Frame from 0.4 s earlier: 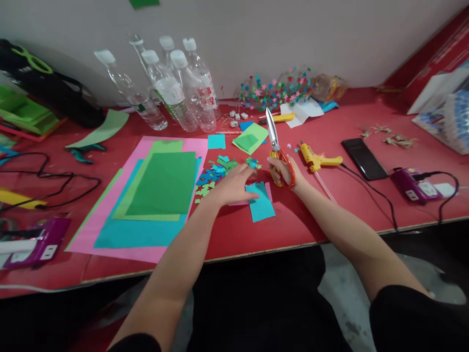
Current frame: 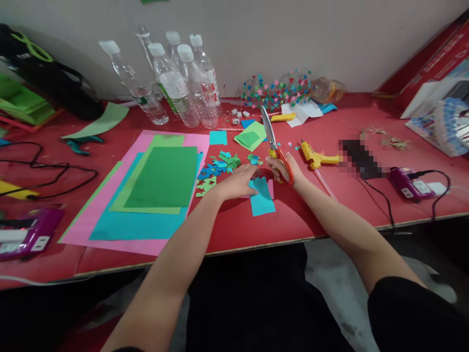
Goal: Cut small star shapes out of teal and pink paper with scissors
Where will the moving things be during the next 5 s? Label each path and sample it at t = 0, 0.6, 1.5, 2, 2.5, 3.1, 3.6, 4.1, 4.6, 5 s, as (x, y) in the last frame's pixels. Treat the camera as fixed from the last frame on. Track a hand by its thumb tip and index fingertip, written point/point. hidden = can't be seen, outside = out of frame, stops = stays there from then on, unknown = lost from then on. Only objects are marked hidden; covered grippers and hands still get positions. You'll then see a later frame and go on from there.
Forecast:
red-handled scissors: (276, 149) (273, 149) (269, 151) (280, 148) (281, 152) (276, 148) (266, 164) (267, 170) stops
teal paper sheet with a jagged edge: (261, 197) (261, 196) (264, 185) (254, 172) (252, 175) (246, 156) (226, 154) stops
left hand: (255, 191)/(259, 179) (255, 186)/(259, 179) (257, 168)/(256, 164) (259, 167)/(260, 164) (259, 169)/(265, 169) (255, 154)/(258, 158) (234, 148)/(237, 154) (236, 149)/(240, 157) stops
right hand: (264, 157)/(273, 167) (263, 157)/(270, 167) (260, 166)/(272, 172) (264, 157)/(270, 167) (264, 160)/(268, 167) (265, 155)/(271, 167) (258, 174)/(273, 177) (260, 181)/(275, 183) stops

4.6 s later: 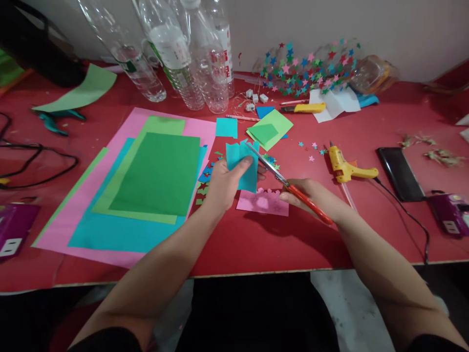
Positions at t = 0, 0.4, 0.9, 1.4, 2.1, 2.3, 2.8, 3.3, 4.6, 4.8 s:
red-handled scissors: (287, 185) (286, 185) (286, 183) (287, 184) (286, 183) (286, 183) (286, 182) (284, 188) (292, 175) (293, 173)
teal paper sheet with a jagged edge: (243, 166) (243, 166) (243, 166) (242, 166) (241, 167) (242, 167) (247, 169) (253, 169) (261, 157) (249, 146)
left hand: (253, 157)/(259, 160) (254, 157)/(258, 161) (253, 158)/(258, 161) (253, 157)/(255, 163) (253, 158)/(254, 164) (253, 158)/(254, 164) (249, 156)/(250, 159) (252, 157)/(251, 167) (279, 192)/(274, 187) (262, 173)/(268, 177)
right hand: (277, 200)/(295, 201) (277, 197)/(295, 201) (277, 196)/(298, 199) (279, 196)/(297, 199) (277, 195)/(297, 199) (276, 195)/(296, 199) (280, 191)/(293, 204) (273, 194)/(283, 209) (281, 181)/(289, 197) (279, 182)/(290, 195)

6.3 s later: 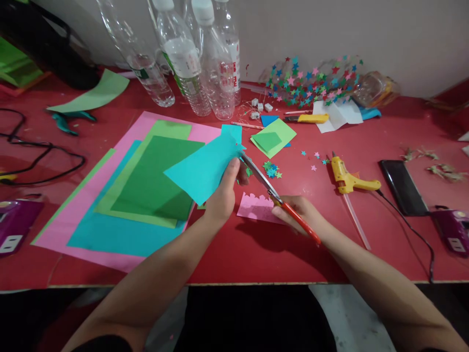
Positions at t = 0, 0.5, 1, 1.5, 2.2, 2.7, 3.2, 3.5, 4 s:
teal paper sheet with a jagged edge: (205, 168) (208, 164) (209, 162) (212, 158) (212, 156) (212, 156) (213, 145) stops

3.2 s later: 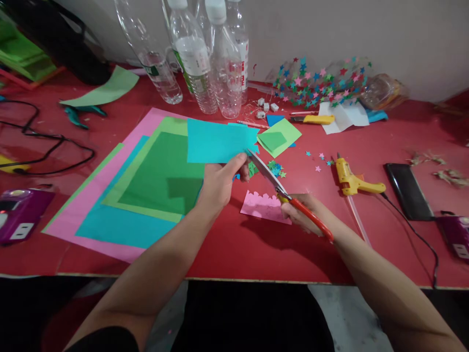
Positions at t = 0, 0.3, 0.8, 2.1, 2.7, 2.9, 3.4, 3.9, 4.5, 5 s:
teal paper sheet with a jagged edge: (221, 142) (221, 140) (220, 140) (226, 159) (228, 159) (228, 159) (230, 163) (227, 157) (235, 122) (238, 123)
left hand: (244, 154)/(245, 170) (244, 155)/(242, 170) (243, 156)/(242, 171) (249, 156)/(254, 178) (252, 159)/(254, 183) (253, 159)/(253, 186) (253, 161)/(256, 186) (251, 157)/(253, 183) (236, 147)/(237, 162) (240, 149)/(241, 161)
right hand: (279, 208)/(291, 218) (280, 209)/(292, 219) (279, 208)/(290, 218) (282, 198)/(286, 219) (279, 200)/(281, 220) (276, 199)/(283, 218) (270, 200)/(278, 219) (274, 201)/(288, 217) (272, 204)/(287, 218) (274, 211)/(290, 219)

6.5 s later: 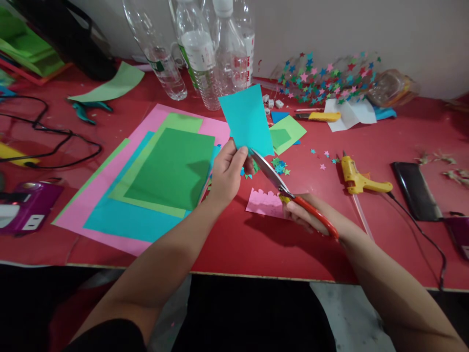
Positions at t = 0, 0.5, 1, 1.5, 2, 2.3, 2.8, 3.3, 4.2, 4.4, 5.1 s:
teal paper sheet with a jagged edge: (247, 120) (247, 120) (247, 120) (247, 120) (227, 130) (227, 135) (230, 133) (230, 134) (241, 119) (244, 116) (249, 118)
left hand: (247, 146)/(247, 160) (247, 146)/(249, 158) (247, 146)/(247, 160) (247, 146)/(247, 160) (248, 151)/(250, 168) (250, 154)/(254, 173) (251, 157)/(251, 177) (252, 155)/(253, 176) (243, 149)/(241, 164) (242, 145)/(239, 161) (248, 148)/(246, 157)

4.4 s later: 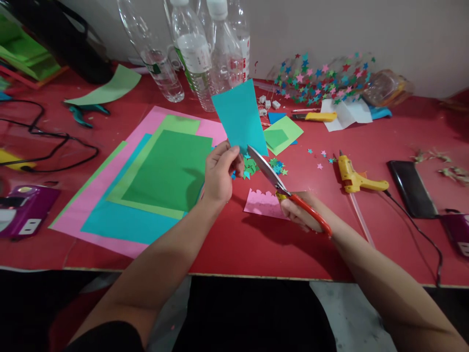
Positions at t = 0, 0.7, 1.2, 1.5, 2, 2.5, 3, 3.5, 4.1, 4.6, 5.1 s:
teal paper sheet with a jagged edge: (240, 117) (246, 120) (250, 123) (254, 124) (268, 117) (269, 123) (273, 127) (275, 129) (280, 134) (281, 138) (279, 139)
left hand: (239, 146)/(236, 162) (245, 149)/(243, 158) (247, 152)/(244, 159) (250, 153)/(248, 159) (250, 152)/(248, 158) (248, 151)/(243, 160) (249, 152)/(244, 162) (250, 153)/(244, 162) (250, 151)/(246, 156) stops

